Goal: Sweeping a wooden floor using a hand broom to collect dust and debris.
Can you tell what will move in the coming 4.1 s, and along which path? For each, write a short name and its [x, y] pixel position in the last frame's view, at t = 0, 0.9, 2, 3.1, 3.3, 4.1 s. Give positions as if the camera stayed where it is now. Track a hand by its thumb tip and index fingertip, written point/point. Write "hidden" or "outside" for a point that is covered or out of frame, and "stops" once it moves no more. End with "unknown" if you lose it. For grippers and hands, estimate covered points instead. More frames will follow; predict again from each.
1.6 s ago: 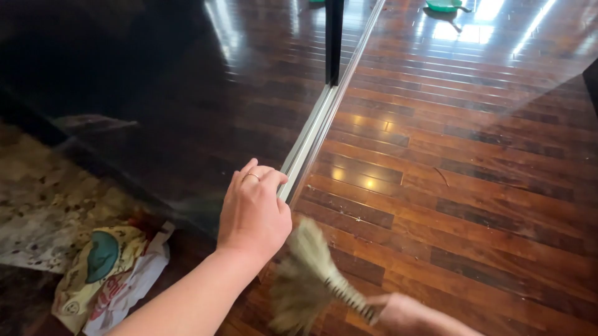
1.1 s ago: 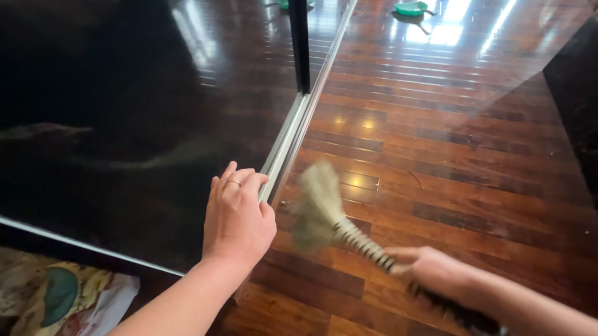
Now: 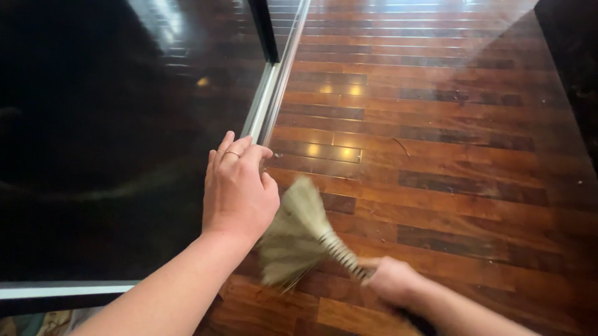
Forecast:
straw hand broom with black handle: [338, 251] [389, 301] [478, 295] outside outside outside
left hand: [258, 176]/[271, 157] [311, 170]/[333, 152] [366, 211]/[381, 195] [423, 243]/[444, 217] [445, 234]/[466, 211] [516, 173]/[525, 149]
right hand: [369, 285]/[349, 267] outside/[406, 325] outside/[508, 333] outside outside outside

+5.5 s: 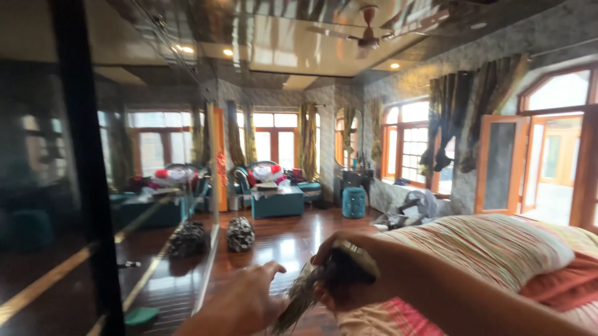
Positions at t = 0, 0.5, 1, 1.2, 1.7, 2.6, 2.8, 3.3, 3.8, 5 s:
straw hand broom with black handle: [320, 278] [318, 228] [278, 222] [272, 232] [295, 271] [273, 269] [273, 279] [265, 329] outside outside
left hand: [288, 302]/[284, 270] [279, 264]/[281, 237] [277, 257]/[261, 210] [283, 256]/[269, 226] [325, 255]/[301, 277] [300, 253]/[286, 255] [306, 270]/[291, 252] outside outside outside
right hand: [315, 264]/[318, 276] [318, 215]/[312, 221] [265, 197]/[265, 220] [251, 223]/[252, 244] [278, 253]/[289, 264] [257, 267]/[268, 275] [255, 277]/[269, 285] outside outside outside

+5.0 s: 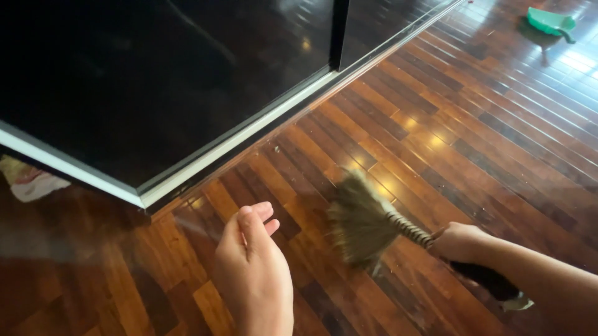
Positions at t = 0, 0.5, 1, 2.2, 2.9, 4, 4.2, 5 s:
straw hand broom with black handle: [411, 231] [320, 194] [329, 220] [305, 172] [323, 115] [379, 161] [433, 155] [419, 156]
left hand: [243, 216]/[273, 206] [205, 148]/[241, 143] [180, 168]/[209, 170] [213, 58]/[230, 74] outside/[327, 1] outside/[413, 11] outside/[419, 19] outside/[479, 13]
right hand: [434, 250]/[435, 260] [344, 223]/[334, 220] [343, 243]/[337, 233] [317, 189]/[314, 184] [334, 132]/[331, 134] [386, 180]/[388, 179] [432, 175]/[435, 172] [441, 180]/[430, 172]

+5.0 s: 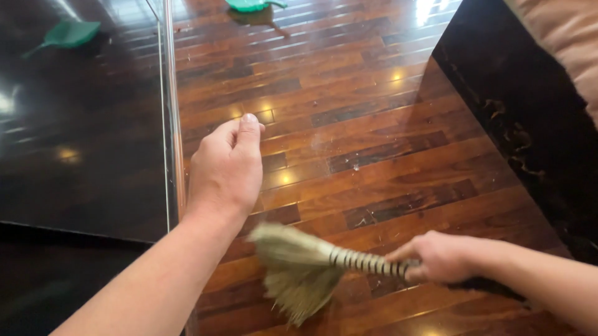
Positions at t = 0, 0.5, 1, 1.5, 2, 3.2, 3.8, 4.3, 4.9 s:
straw hand broom with black handle: [360, 261] [311, 170] [248, 224] [226, 265] [233, 272] [245, 330] outside [353, 295] [400, 276]
left hand: [247, 117]/[266, 133] [173, 105]/[209, 127] [115, 98]/[122, 148] [142, 69]/[181, 102] [141, 89]/[158, 140] [146, 171]/[196, 195] [183, 285]/[192, 262] outside [332, 212]/[330, 195]
right hand: [413, 275]/[383, 262] [343, 187]/[327, 169] [268, 236]/[265, 222] [238, 293]/[242, 281] [252, 282]/[246, 265] outside outside [377, 330]/[368, 309] [443, 303]/[424, 288]

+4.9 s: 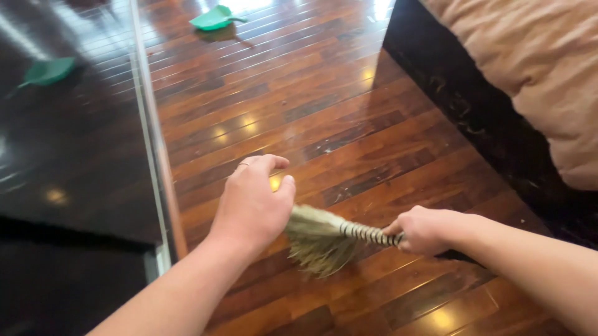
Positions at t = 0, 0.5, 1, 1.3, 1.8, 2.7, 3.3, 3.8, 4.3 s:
straw hand broom with black handle: [364, 234] [403, 169] outside outside outside outside outside [479, 313] [556, 298]
left hand: [288, 178]/[287, 168] [395, 93]/[391, 88] outside outside outside outside outside [566, 243]/outside [547, 185]/outside
right hand: [400, 247]/[386, 241] [443, 205]/[444, 204] outside outside outside outside outside [452, 327]/[461, 331] [545, 319]/[560, 310]

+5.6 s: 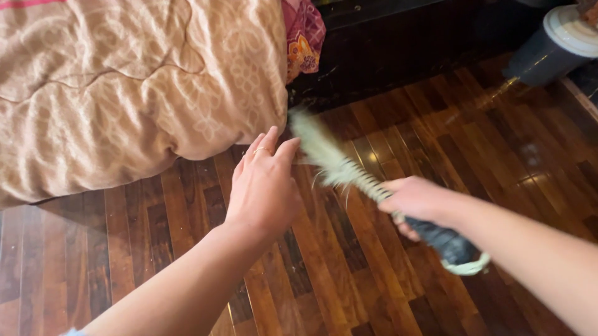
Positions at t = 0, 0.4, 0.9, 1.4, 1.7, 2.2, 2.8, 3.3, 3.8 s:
straw hand broom with black handle: [374, 189] [395, 232] [293, 231] [384, 149] [301, 177] [216, 231] [394, 130] [493, 89] [374, 129]
left hand: [287, 185]/[295, 145] [274, 189]/[290, 148] [242, 197]/[250, 153] [222, 205]/[232, 162] [207, 225]/[202, 188] [189, 252]/[172, 223] [279, 150]/[277, 97] [404, 112]/[401, 83] [352, 150]/[339, 125]
right hand: [379, 209]/[379, 185] [403, 251]/[404, 252] [300, 245]/[288, 232] [396, 160]/[394, 162] [314, 192]/[312, 194] [228, 247]/[217, 230] [420, 143]/[399, 128] [509, 102]/[502, 104] [376, 150]/[380, 160]

